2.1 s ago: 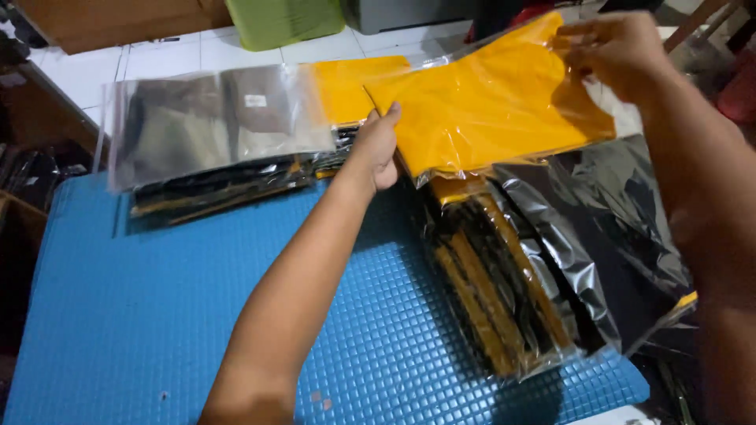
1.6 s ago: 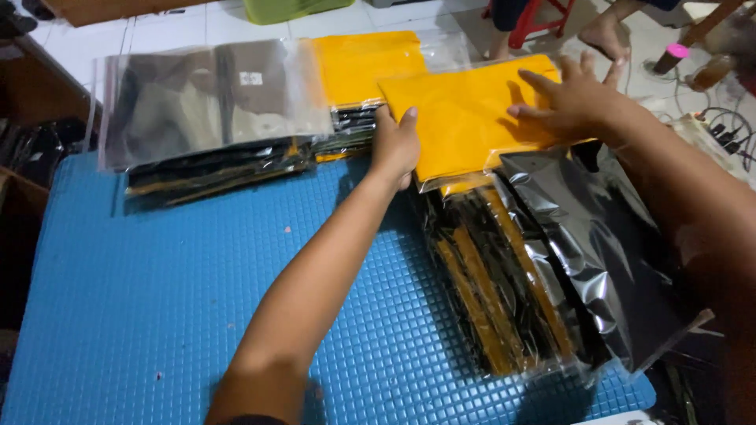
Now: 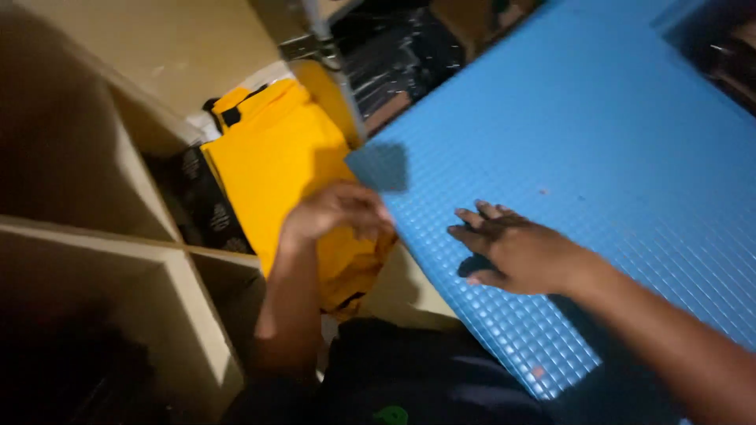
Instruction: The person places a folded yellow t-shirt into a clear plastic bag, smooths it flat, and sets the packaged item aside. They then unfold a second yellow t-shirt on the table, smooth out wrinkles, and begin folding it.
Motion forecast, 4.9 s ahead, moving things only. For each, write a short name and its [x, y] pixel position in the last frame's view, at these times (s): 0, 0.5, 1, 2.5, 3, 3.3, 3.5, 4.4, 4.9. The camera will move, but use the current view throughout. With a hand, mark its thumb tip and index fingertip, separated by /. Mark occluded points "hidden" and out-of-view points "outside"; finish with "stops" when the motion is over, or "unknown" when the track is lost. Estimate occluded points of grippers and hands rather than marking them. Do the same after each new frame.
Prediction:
loose yellow t-shirt: [295, 189] [295, 189] [262, 209] [739, 173] [618, 202] [590, 218] [576, 214] [554, 214] [565, 192]
left hand: [377, 213]/[387, 210] [337, 209]/[329, 189] [311, 188]/[308, 194] [564, 128]/[563, 86] [484, 107]/[497, 80] [520, 119]/[503, 103] [510, 133]/[499, 89] [485, 140]/[505, 131] [442, 133]/[442, 134]
right hand: [469, 283]/[454, 229] [382, 253]/[370, 213] [381, 246]/[369, 210] [489, 286]/[498, 234] [565, 282]/[575, 262] [609, 186]/[650, 153] [624, 186]/[681, 173] [583, 172]/[605, 159] [656, 116]/[669, 110]

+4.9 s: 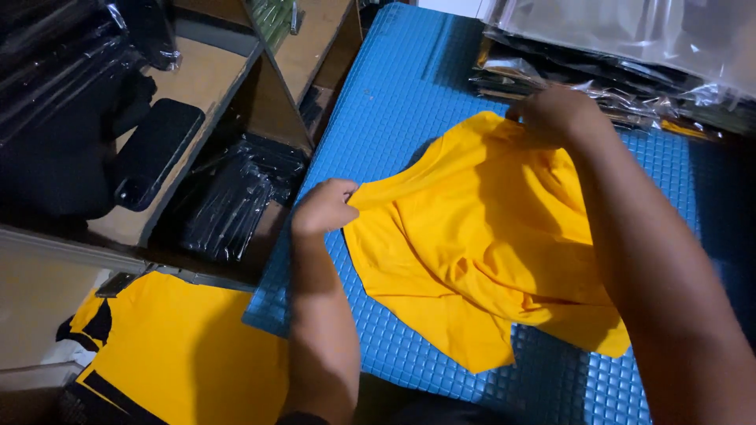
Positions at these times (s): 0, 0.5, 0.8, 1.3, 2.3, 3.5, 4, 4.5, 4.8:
loose yellow t-shirt: [484, 236] [441, 209] [453, 205] [474, 199] [471, 223] [492, 242] [499, 247] [493, 237] [473, 255]
left hand: [353, 211]/[354, 211] [323, 191]/[310, 177] [422, 246]/[406, 247] [408, 275]/[408, 275] [542, 148]/[542, 141] [511, 135]/[507, 128] [530, 159]/[534, 135] [422, 125]/[407, 100] [433, 147]/[408, 111]
right hand: [512, 133]/[517, 122] [473, 152]/[471, 106] [570, 243]/[608, 195] [619, 273]/[631, 260] [577, 313]/[591, 317] [713, 388]/[712, 408] [673, 256]/[744, 230] [735, 182]/[755, 178] [533, 158]/[550, 132]

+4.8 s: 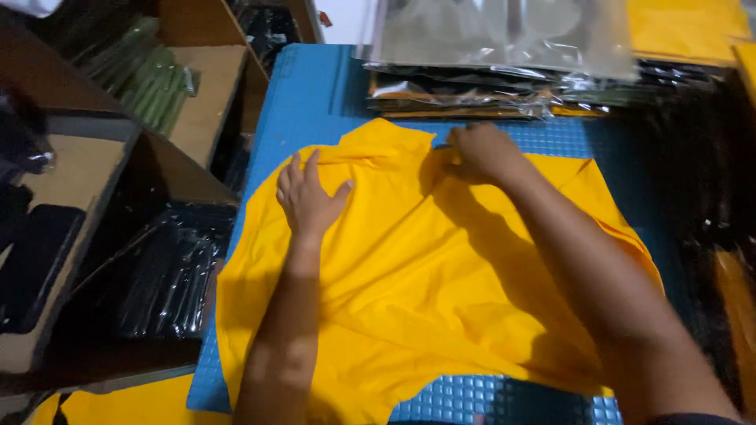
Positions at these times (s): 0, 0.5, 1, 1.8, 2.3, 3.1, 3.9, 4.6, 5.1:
loose yellow t-shirt: [413, 277] [420, 283] [414, 277] [411, 274] [405, 271] [403, 273] [417, 263] [420, 255] [422, 244]
left hand: [347, 182]/[316, 153] [321, 162]/[315, 165] [310, 145]/[316, 135] [307, 154]/[299, 139] [295, 156]/[269, 143] [321, 172]/[284, 158] [383, 173]/[368, 150] [385, 174]/[369, 148] [430, 235]/[416, 213]
right hand: [447, 171]/[458, 142] [372, 171]/[375, 160] [374, 136]/[388, 125] [338, 169]/[335, 145] [319, 128]/[324, 100] [331, 152]/[327, 135] [595, 168]/[624, 159] [588, 196]/[623, 176] [598, 210]/[634, 197]

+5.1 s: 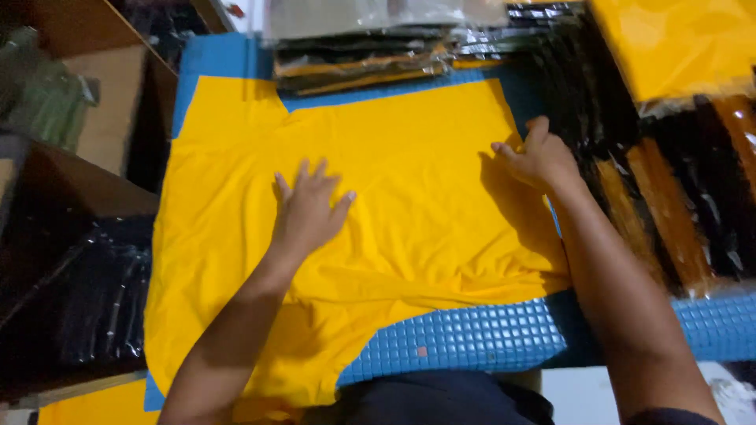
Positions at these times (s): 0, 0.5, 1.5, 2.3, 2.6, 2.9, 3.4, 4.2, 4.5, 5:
loose yellow t-shirt: [360, 213] [356, 212] [371, 239] stops
left hand: [353, 197]/[338, 179] [348, 342]/[349, 334] [342, 280]/[330, 247] [339, 170]/[310, 142] [267, 173]/[235, 150] [238, 203]/[200, 187] [229, 199]/[189, 185] [240, 183]/[195, 170] [239, 179]/[197, 166] [243, 206]/[204, 193]
right hand: [502, 147]/[532, 130] [554, 291]/[538, 264] [501, 241]/[505, 207] [464, 138]/[490, 102] [408, 157]/[392, 101] [297, 190]/[286, 139] [216, 163]/[200, 151] [222, 101]/[213, 81] [208, 132]/[201, 104] [222, 141]/[214, 103]

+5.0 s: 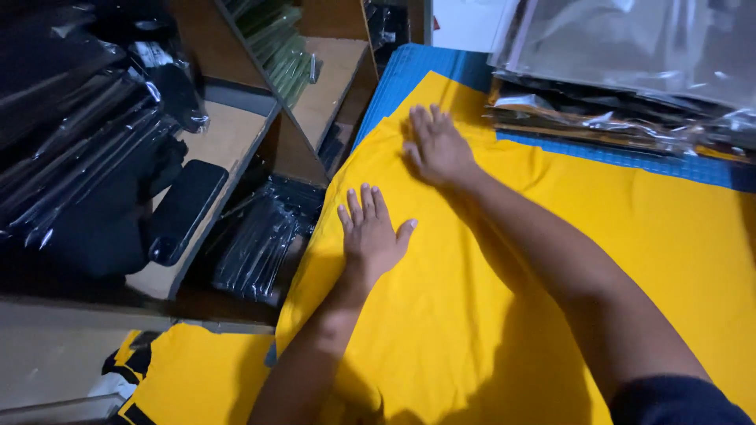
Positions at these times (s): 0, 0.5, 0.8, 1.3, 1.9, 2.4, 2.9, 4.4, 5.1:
left hand: [411, 218]/[378, 191] [440, 249]/[404, 212] [448, 245]/[410, 211] [419, 253]/[381, 219] [432, 305]/[403, 255] [418, 315]/[390, 263] [537, 238]/[523, 195] [464, 312]/[439, 257] [368, 319]/[324, 279]
right hand: [410, 148]/[417, 112] [569, 243]/[591, 198] [582, 228]/[603, 185] [585, 238]/[607, 187] [600, 377]/[645, 313] outside [657, 246]/[667, 210] [580, 351]/[621, 289] outside

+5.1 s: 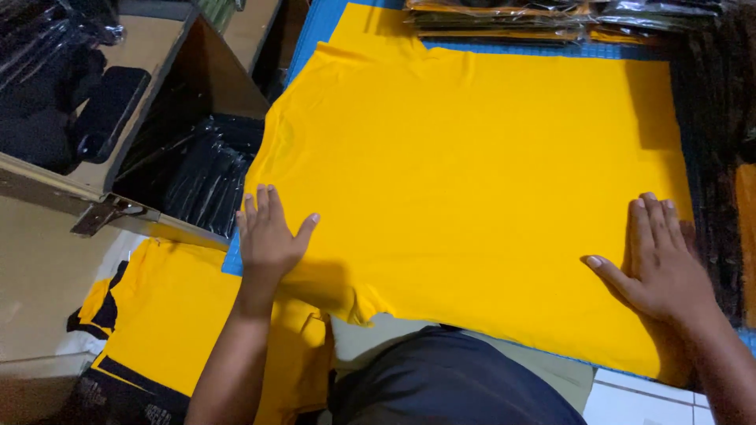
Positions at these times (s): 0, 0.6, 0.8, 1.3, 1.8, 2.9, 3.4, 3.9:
left hand: [313, 215]/[269, 187] [405, 253]/[394, 211] [458, 274]/[456, 223] [395, 268]/[367, 216] [413, 217]/[404, 169] [332, 106]/[309, 81] [354, 97]/[329, 74] [468, 98]/[473, 71]
right hand: [594, 263]/[638, 203] [513, 278]/[543, 211] [468, 277]/[488, 223] [595, 319]/[640, 268] [546, 282]/[586, 228] [556, 163]/[589, 126] [556, 163]/[589, 125] [467, 101]/[473, 76]

